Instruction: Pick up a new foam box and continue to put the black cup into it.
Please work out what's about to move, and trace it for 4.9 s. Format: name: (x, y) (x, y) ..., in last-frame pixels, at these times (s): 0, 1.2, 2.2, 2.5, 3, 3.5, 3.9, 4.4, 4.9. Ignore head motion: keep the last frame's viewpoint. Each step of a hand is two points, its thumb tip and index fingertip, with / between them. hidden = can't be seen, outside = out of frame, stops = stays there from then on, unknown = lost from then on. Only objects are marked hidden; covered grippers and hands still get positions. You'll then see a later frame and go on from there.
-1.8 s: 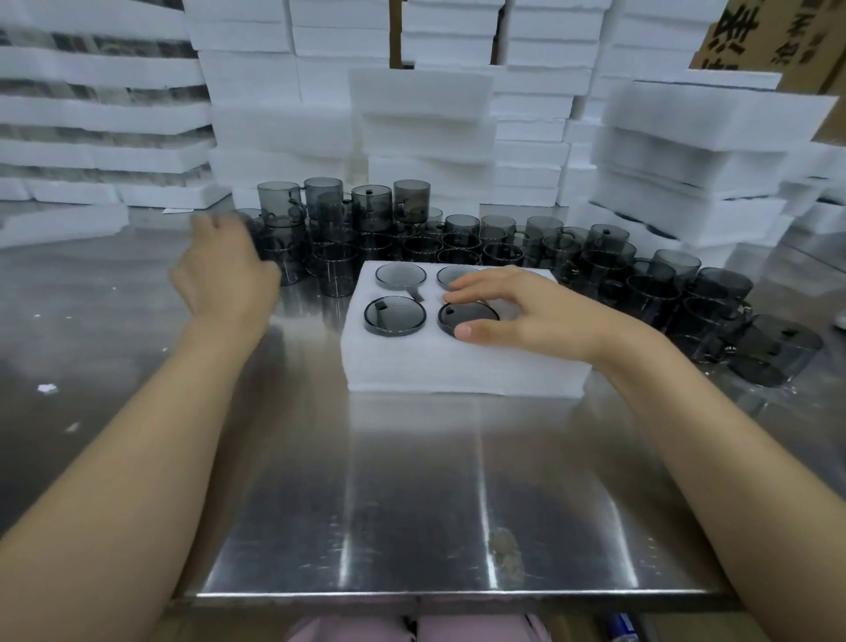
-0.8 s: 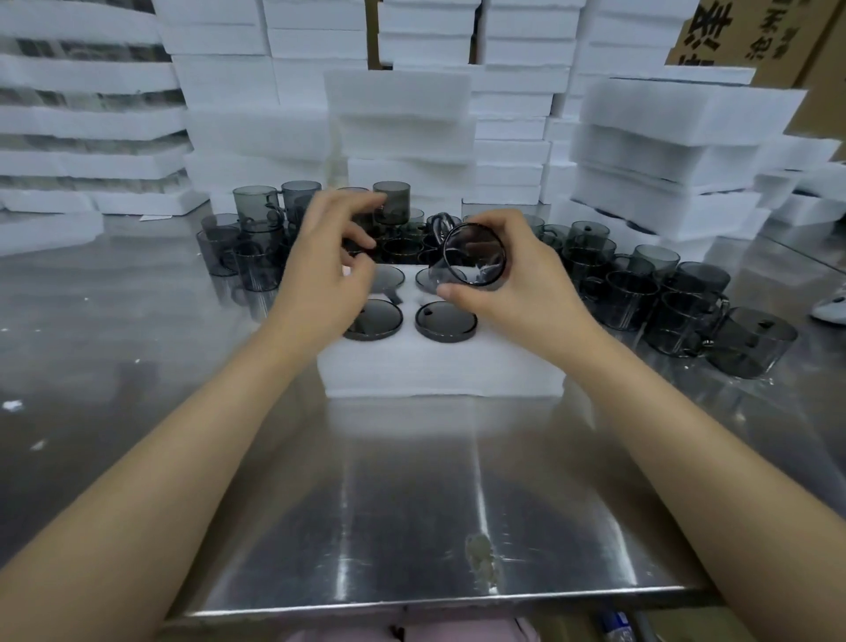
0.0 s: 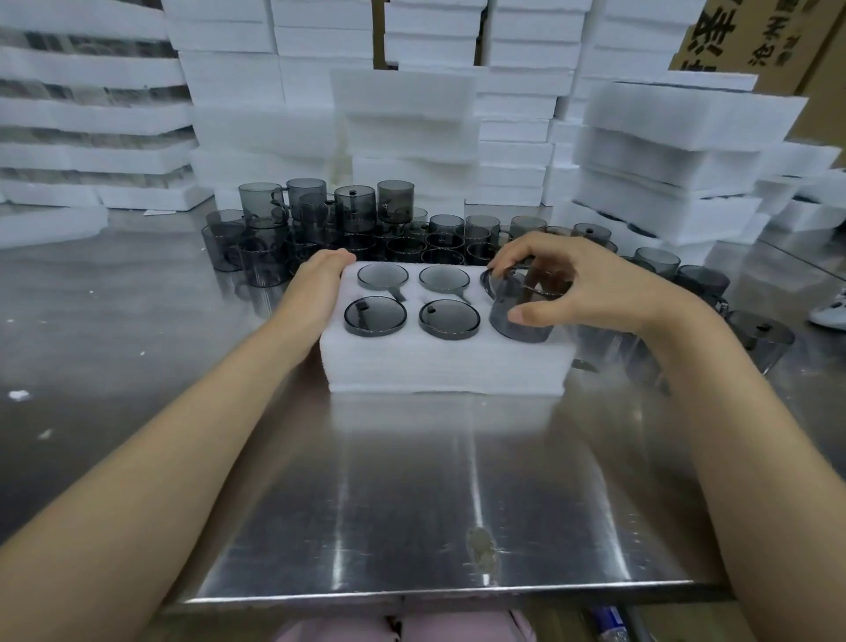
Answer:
white foam box: (447, 328) (449, 328) (430, 271) (431, 280) (428, 276) (423, 268) stops
black glass cup: (524, 304) (524, 313) (517, 313) (514, 323) (508, 314) (501, 299) (502, 304) (500, 304) (507, 282)
left hand: (358, 255)/(363, 263) (343, 254)/(348, 269) (346, 213)/(349, 223) (333, 216)/(319, 219) (329, 216)/(318, 221) (327, 211)/(322, 228) (327, 214)/(325, 225) (328, 213)/(357, 230) (321, 218)/(364, 230)
right hand: (505, 315)/(494, 279) (519, 336)/(485, 293) (517, 276)/(534, 184) (498, 304)/(504, 221) (483, 318)/(492, 231) (477, 334)/(486, 235) (482, 340)/(487, 237) (489, 297)/(487, 250) (522, 249)/(501, 242)

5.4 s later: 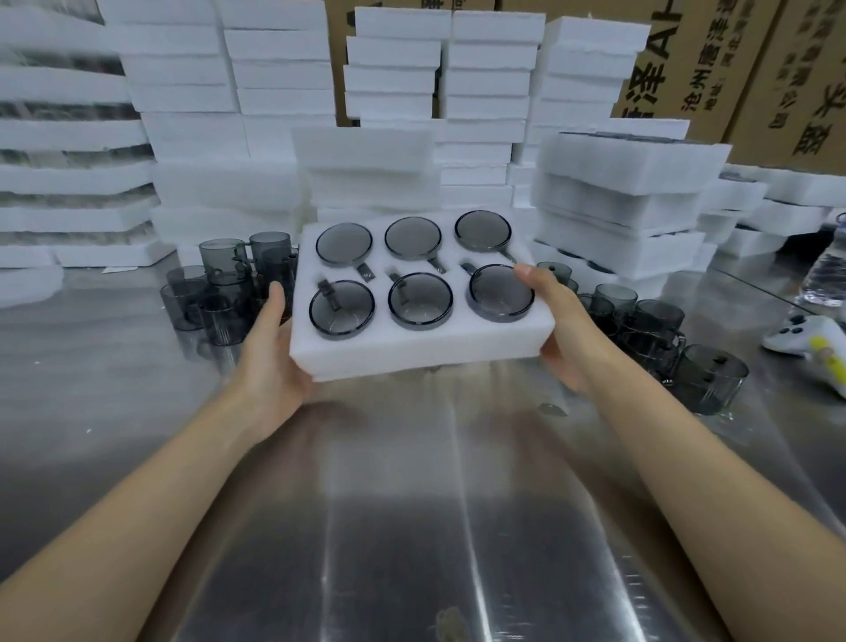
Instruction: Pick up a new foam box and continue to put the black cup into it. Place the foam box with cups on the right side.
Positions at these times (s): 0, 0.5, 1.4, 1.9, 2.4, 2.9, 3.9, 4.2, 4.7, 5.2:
white foam box: (418, 294) (555, 176) (495, 206) (499, 212) (494, 221) (491, 238) (482, 253) stops
black glass cup: (501, 293) (561, 203) (492, 207) (503, 196) hidden hidden hidden hidden hidden hidden
white foam box: (364, 148) (364, 148) (364, 148) (364, 148) (364, 148) (364, 148) (364, 148) (345, 152) (309, 125) (448, 431)
left hand: (279, 279)/(352, 292) (337, 300)/(390, 344) (332, 300)/(386, 342) (335, 300)/(387, 345) (340, 303)/(390, 348) (343, 305)/(390, 348) (345, 306)/(390, 349) (348, 309)/(391, 352) (322, 293)/(374, 332) (298, 304)/(335, 320)
right hand: (513, 268)/(488, 277) (591, 172)/(643, 166) (506, 181)/(542, 149) (516, 169)/(552, 142) (512, 179)/(561, 193) (498, 211)/(496, 221) (456, 163)/(447, 125) (392, 167)/(384, 137) (378, 159)/(370, 104) (539, 433)/(484, 393)

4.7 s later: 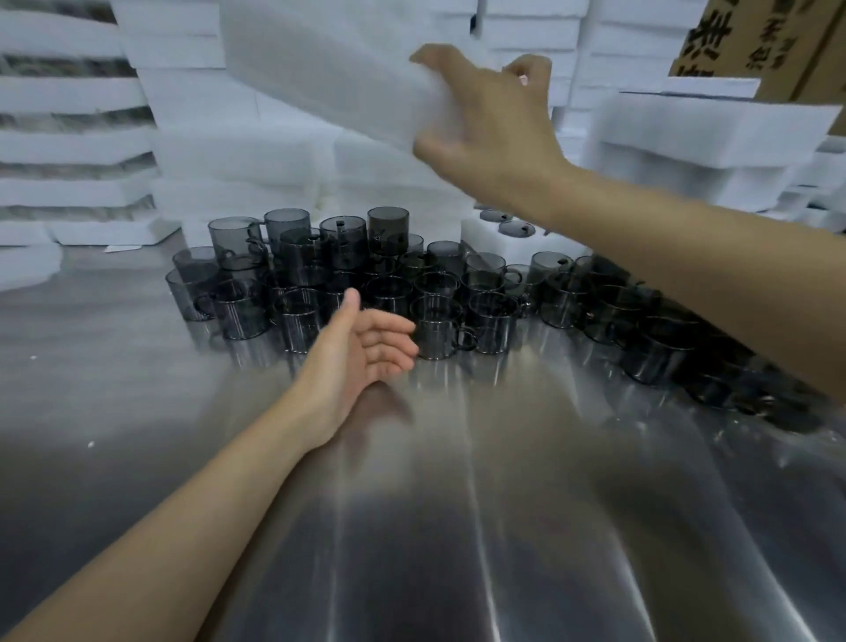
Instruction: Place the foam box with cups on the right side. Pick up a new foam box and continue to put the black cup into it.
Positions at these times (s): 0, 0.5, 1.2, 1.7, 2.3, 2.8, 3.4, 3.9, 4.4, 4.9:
white foam box: (354, 69) (581, 529) (519, 472) (521, 424) (522, 429) (524, 430) (530, 436) (532, 440) (529, 441) (504, 417)
black glass cup: (436, 326) (436, 326) (437, 321) (462, 232) (435, 309) (436, 307) (420, 334) (422, 337) (425, 351) (396, 344)
left hand: (354, 286)/(413, 331) (326, 298)/(369, 317) (403, 343)/(422, 338) (384, 338)/(390, 356) (384, 327)/(402, 334) (385, 331)/(405, 334) (384, 327)/(403, 344) (378, 300)/(417, 337) (395, 308)/(404, 343) (373, 338)/(383, 349)
right hand: (428, 120)/(416, 49) (657, 487)/(565, 420) (430, 321)/(423, 316) (501, 220)/(498, 224) (443, 311)/(447, 305) (441, 306)/(459, 304) (412, 324)/(430, 333) (407, 332)/(442, 342) (408, 345)/(412, 327) (548, 226)/(514, 243)

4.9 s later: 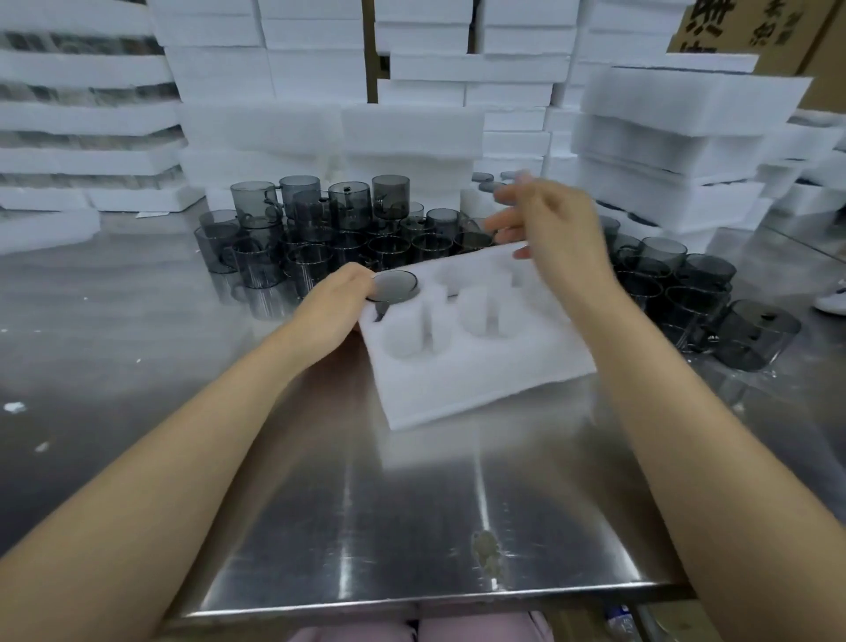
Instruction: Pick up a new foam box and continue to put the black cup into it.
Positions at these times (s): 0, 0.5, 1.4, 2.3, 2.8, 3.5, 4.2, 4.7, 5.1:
white foam box: (473, 334) (398, 388) (451, 340) (451, 337) (455, 331) (454, 333) (453, 331) (454, 331) (433, 346)
black glass cup: (391, 287) (344, 308) (365, 290) (365, 288) (377, 279) (378, 279) (378, 279) (372, 281) (362, 287)
black glass cup: hidden (476, 274) (494, 201) (484, 217) (482, 212) (443, 256) (437, 274) (436, 277) (431, 289)
left hand: (371, 281)/(380, 294) (348, 302)/(359, 304) (362, 268)/(352, 262) (358, 258)/(356, 264) (361, 259)/(362, 253) (365, 268)/(368, 253) (365, 269)/(370, 256) (350, 276)/(357, 247) (342, 285)/(361, 253)
right hand: (519, 179)/(491, 195) (501, 276)/(489, 255) (485, 202)/(490, 226) (474, 221)/(464, 216) (479, 211)/(464, 218) (451, 270)/(431, 250) (427, 289)/(415, 272) (547, 262)/(533, 241) (532, 274)/(533, 242)

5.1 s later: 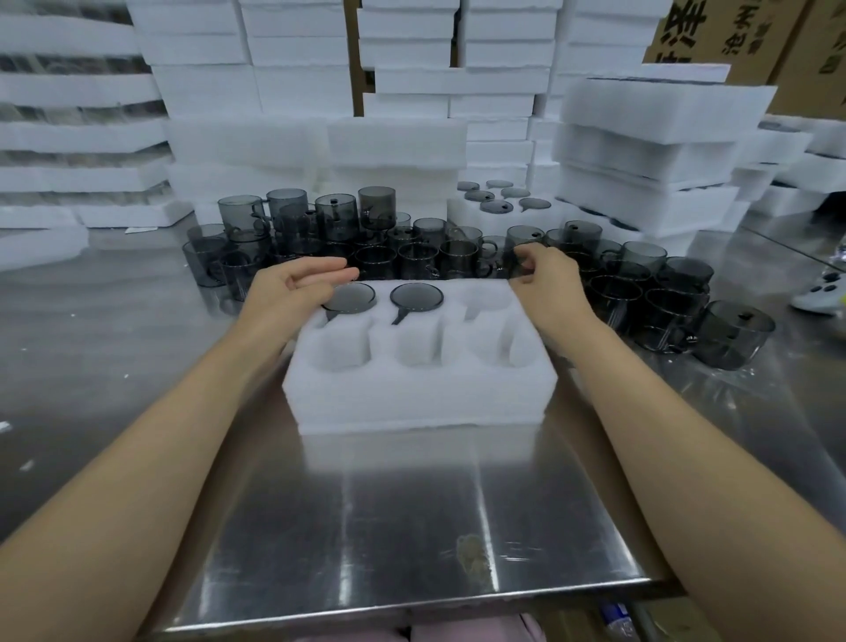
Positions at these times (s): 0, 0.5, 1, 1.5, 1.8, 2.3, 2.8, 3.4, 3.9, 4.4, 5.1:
black glass cup: (526, 261) (511, 231) (515, 240) (492, 246) (479, 272) (473, 286) stops
black glass cup: (612, 302) (612, 302) (612, 302) (612, 302) (612, 302) (612, 302) (583, 304) (564, 306) (461, 233) (373, 258) (350, 329)
right hand: (516, 280)/(517, 250) (531, 222)/(522, 221) (530, 218)/(521, 234) (470, 219)/(490, 220) (447, 257)/(489, 274) (448, 278)/(466, 294) (547, 238)/(561, 237) (539, 294)/(562, 284) (473, 187)/(462, 203) (391, 262)/(389, 220) (320, 344)/(349, 284)

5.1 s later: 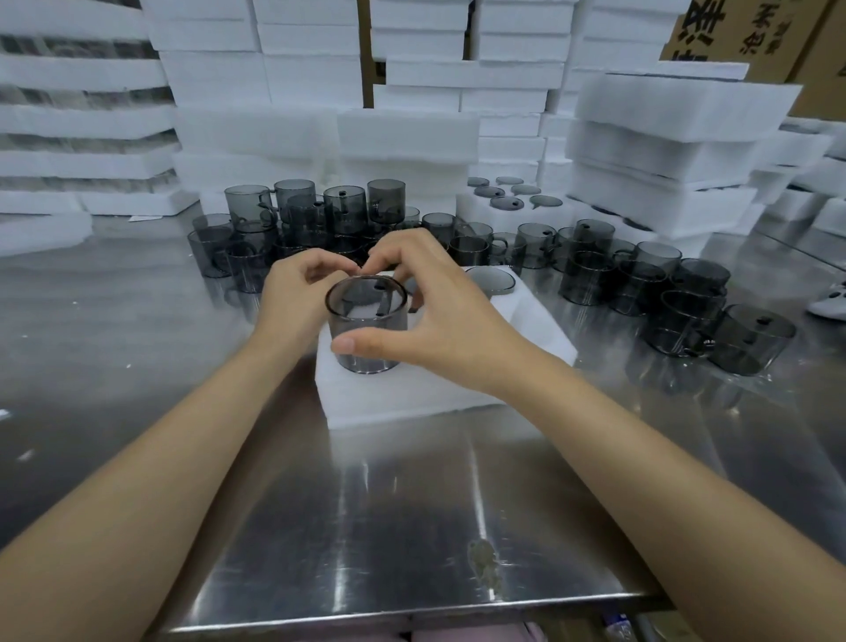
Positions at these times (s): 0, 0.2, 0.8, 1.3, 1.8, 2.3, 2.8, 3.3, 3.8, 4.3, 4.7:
black glass cup: (368, 323) (368, 319) (371, 320) (361, 326) (361, 340) (371, 330) (374, 332) (374, 334) (368, 325) stops
black glass cup: (586, 277) (586, 277) (586, 277) (586, 277) (586, 277) (586, 271) (570, 278) (550, 246) (534, 222) (454, 302) (450, 304)
left hand: (346, 279)/(356, 268) (347, 280)/(356, 268) (341, 280)/(357, 269) (341, 279)/(358, 271) (337, 277)/(357, 268) (370, 265)/(378, 247) (401, 339)/(416, 284) (402, 304)/(405, 265) (388, 298)/(398, 260) (386, 291)/(393, 263) (389, 289)/(394, 270)
right hand: (330, 339)/(360, 277) (322, 338)/(371, 276) (341, 335)/(368, 294) (331, 344)/(345, 287) (349, 407)/(344, 297) (560, 275)/(557, 257) (568, 287)/(554, 283) (549, 237)/(554, 251) (548, 198)/(549, 212) (433, 298)/(442, 277) (418, 327)/(423, 262)

